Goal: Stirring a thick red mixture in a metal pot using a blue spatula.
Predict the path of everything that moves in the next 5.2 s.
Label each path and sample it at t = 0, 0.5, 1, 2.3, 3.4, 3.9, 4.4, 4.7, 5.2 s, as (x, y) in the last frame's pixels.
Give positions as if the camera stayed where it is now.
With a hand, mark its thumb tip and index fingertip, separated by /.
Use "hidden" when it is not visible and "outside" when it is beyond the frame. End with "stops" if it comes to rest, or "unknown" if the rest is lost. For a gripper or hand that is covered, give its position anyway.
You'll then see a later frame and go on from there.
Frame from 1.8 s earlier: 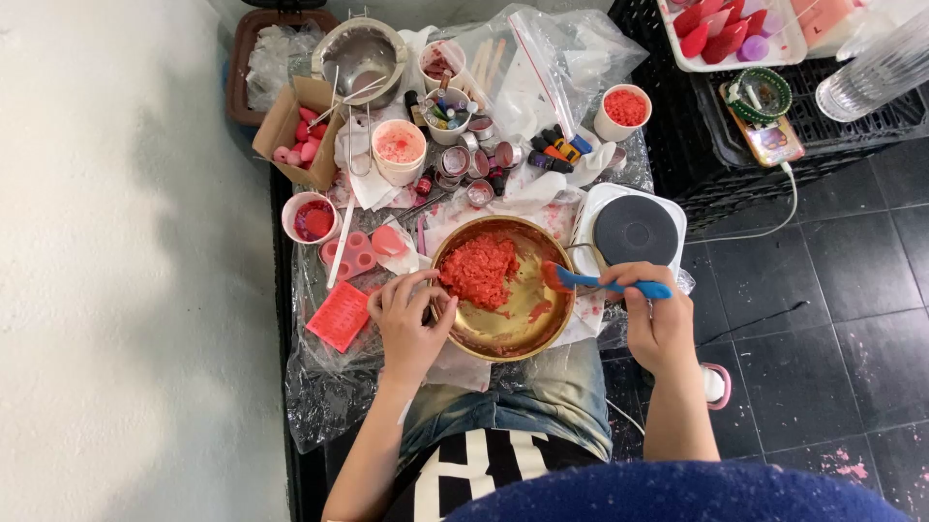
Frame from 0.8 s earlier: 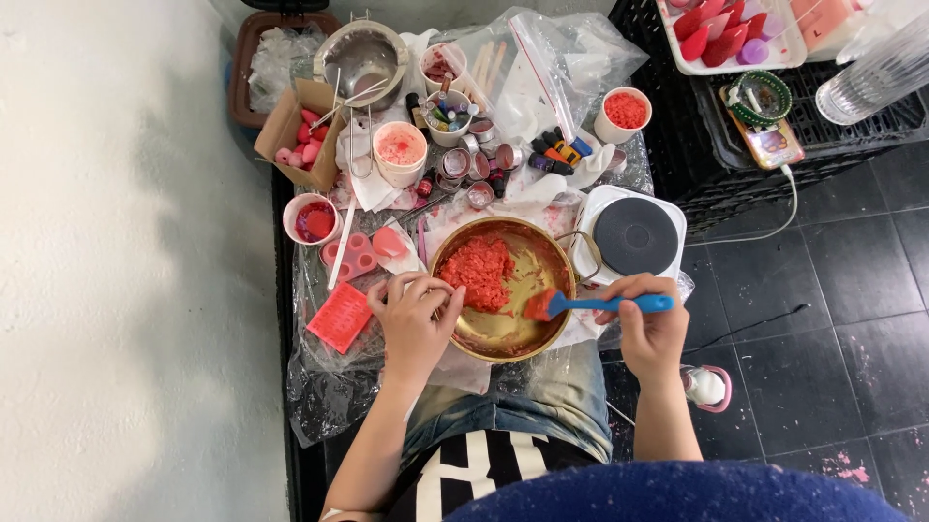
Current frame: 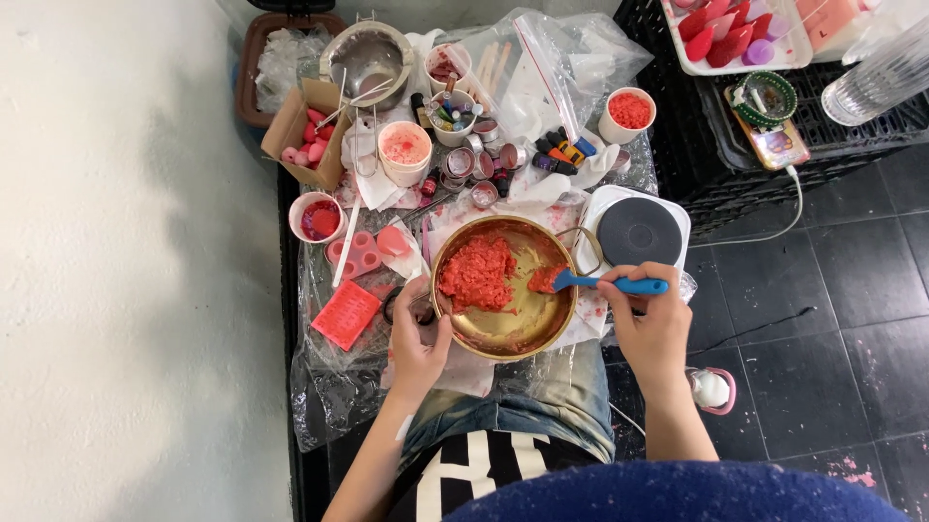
blue spatula: (595, 283) (592, 283) (553, 251) (598, 281) (600, 294) stops
left hand: (447, 318)/(426, 285) (456, 320)/(413, 281) (450, 322)/(417, 287) (455, 316)/(441, 323) (408, 314)/(404, 303) (426, 306)/(411, 308) (460, 294)/(447, 271) (405, 234)/(403, 224) (406, 221)/(402, 219)
right hand: (604, 283)/(634, 273) (603, 276)/(630, 268) (562, 249)/(583, 242) (631, 288)/(642, 280) (637, 300)/(649, 291) (628, 297)/(640, 289) stops

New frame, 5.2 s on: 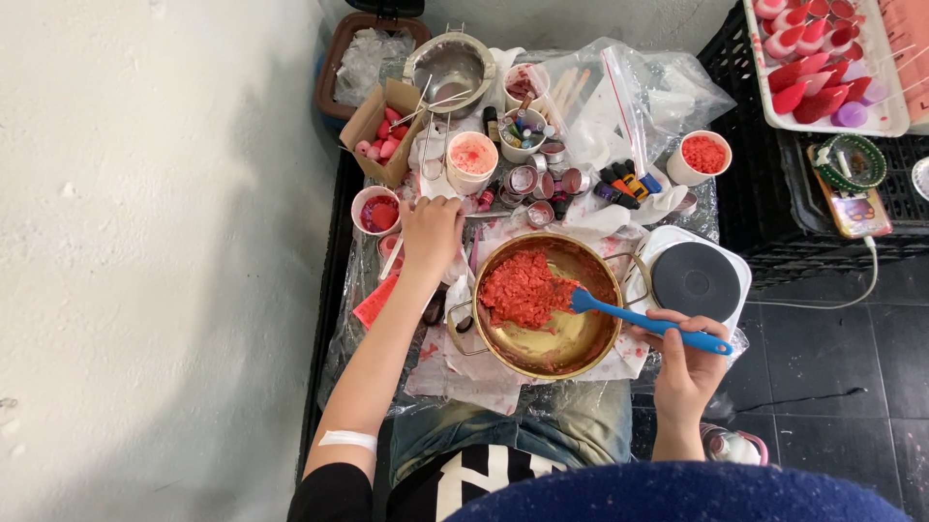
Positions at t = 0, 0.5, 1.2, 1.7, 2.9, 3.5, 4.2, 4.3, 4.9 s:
left hand: (460, 217)/(456, 214) (452, 273)/(442, 256) (458, 257)/(450, 255) (463, 261)/(456, 247) (526, 302)/(520, 305) (518, 298)/(512, 295) (511, 287)/(505, 285) (509, 288)/(505, 288) (513, 295)/(516, 286)
right hand: (671, 328)/(684, 321) (671, 331)/(684, 324) (693, 334)/(706, 332) (713, 339)/(709, 334) (681, 347)/(663, 339) (682, 353)/(667, 344) (687, 342)/(678, 341) (692, 335)/(678, 339) (703, 343)/(679, 352)

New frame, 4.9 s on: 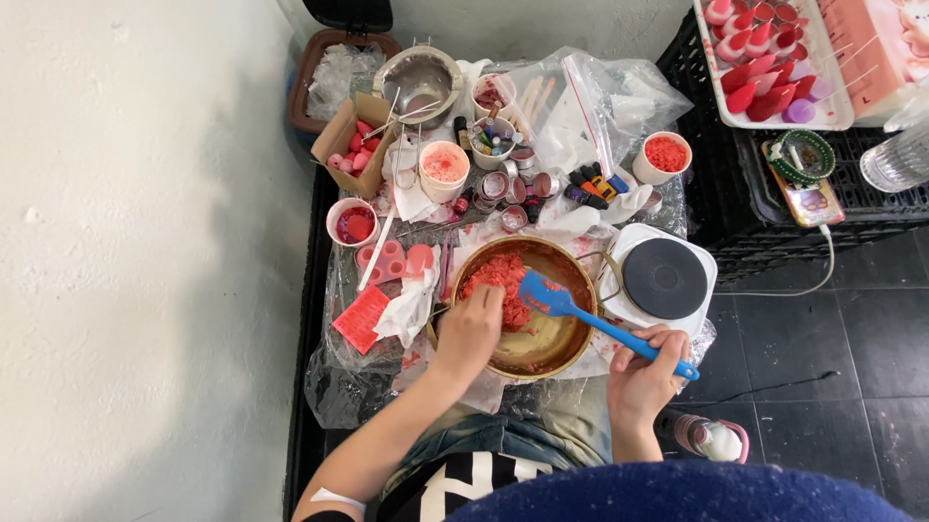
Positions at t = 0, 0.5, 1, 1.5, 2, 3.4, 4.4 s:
blue spatula: (604, 326) (604, 336) (604, 325) (618, 334) (587, 337) (577, 344) (612, 337)
small metal scraper: hidden hidden (528, 303) (506, 295) (506, 301) (489, 297) (438, 271)
left hand: (495, 301)/(498, 292) (513, 308)/(510, 308) (524, 316)/(521, 316) (499, 304)/(496, 298) (501, 311)/(493, 311) (497, 303)/(489, 302) (435, 288)/(437, 277)
right hand: (680, 335)/(659, 346) (681, 343)/(652, 353) (673, 334)/(651, 343) (695, 352)/(669, 356) (617, 379)/(611, 364) (613, 417)/(595, 389) (676, 369)/(644, 373)

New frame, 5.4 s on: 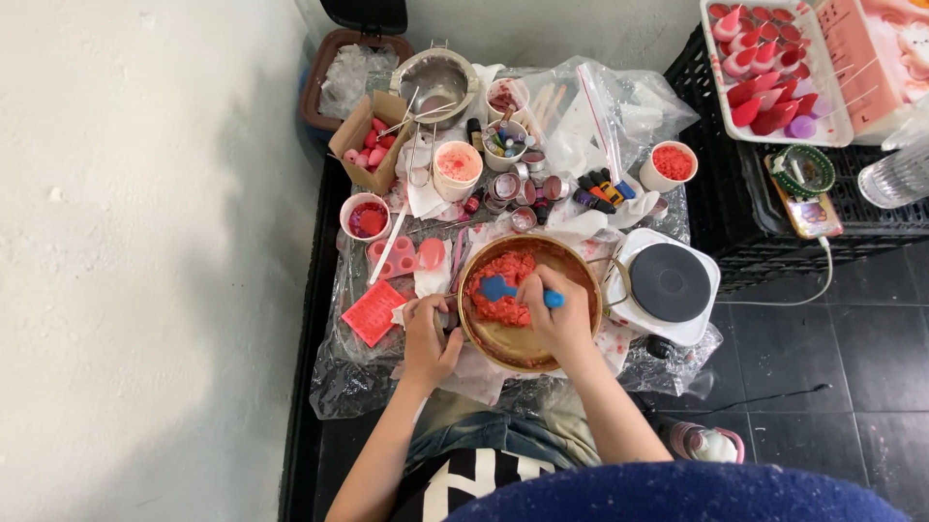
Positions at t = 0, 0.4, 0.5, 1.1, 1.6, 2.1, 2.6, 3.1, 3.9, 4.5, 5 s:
blue spatula: (518, 293) (567, 299) (590, 301) (588, 304) (556, 323) (553, 294) (595, 301) (548, 319) (594, 287) (581, 291) (608, 293)
right hand: (546, 273)/(537, 294) (596, 279)/(585, 304) (614, 284)/(601, 306) (616, 279)/(603, 306) (587, 297)/(583, 319) (583, 285)/(572, 305) (607, 278)/(599, 304) (576, 304)/(571, 320) (604, 271)/(589, 291) (590, 273)/(580, 301) (618, 288)/(622, 288)

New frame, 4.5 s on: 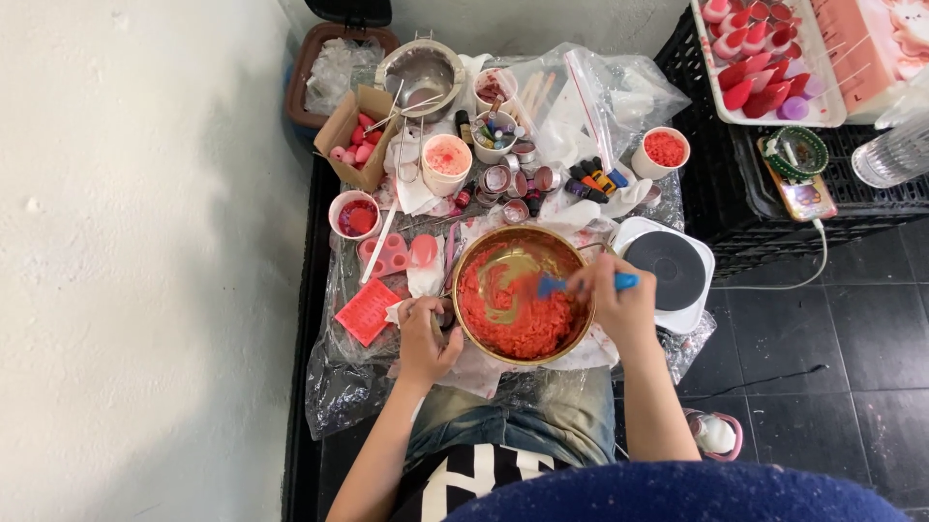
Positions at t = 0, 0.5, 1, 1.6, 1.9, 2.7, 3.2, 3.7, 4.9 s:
blue spatula: (576, 284) (603, 286) (610, 314) (568, 330) (578, 318) (532, 325) (580, 307) (537, 319) (549, 314)
left hand: (458, 329)/(440, 310) (461, 331)/(442, 313) (488, 351)/(442, 312) (485, 349)/(442, 316) (482, 349)/(442, 318) (471, 335)/(446, 314) (464, 336)/(444, 316) stops
right hand: (585, 266)/(575, 295) (613, 280)/(617, 281) (618, 286)/(620, 301) (594, 317)/(582, 334) (596, 302)/(577, 322) (532, 324)/(542, 331) (590, 286)/(574, 308) (547, 310)/(549, 324) (556, 322)/(560, 324)

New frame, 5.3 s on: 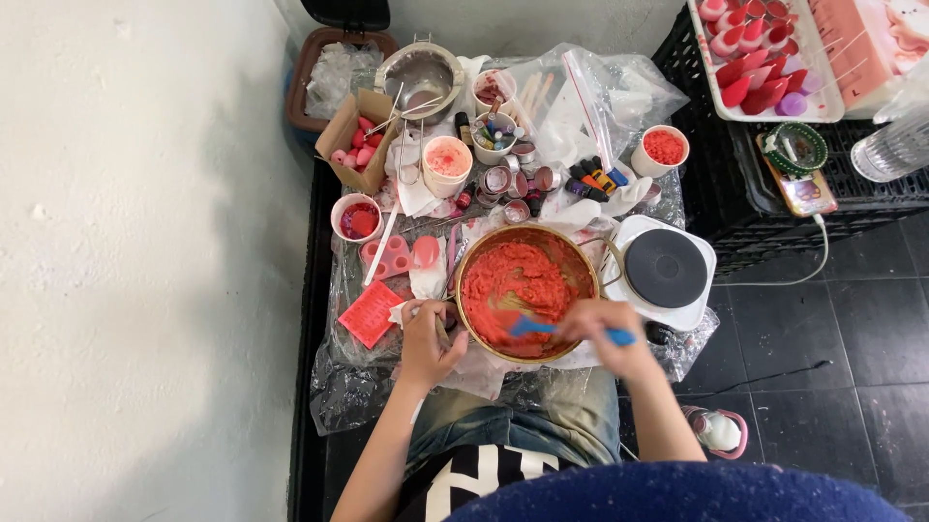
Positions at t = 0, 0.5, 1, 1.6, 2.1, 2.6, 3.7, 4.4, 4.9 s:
blue spatula: (563, 331) (597, 286) (554, 315) (542, 308) (596, 290) (543, 297) (578, 291) (551, 286) (575, 320)
right hand: (582, 311)/(577, 325) (606, 267)/(592, 286) (573, 295)/(568, 314) (554, 290)/(551, 299) (602, 264)/(592, 295) (559, 274)/(555, 295) (600, 283)/(578, 293) (548, 281)/(549, 295) (587, 297)/(584, 324)

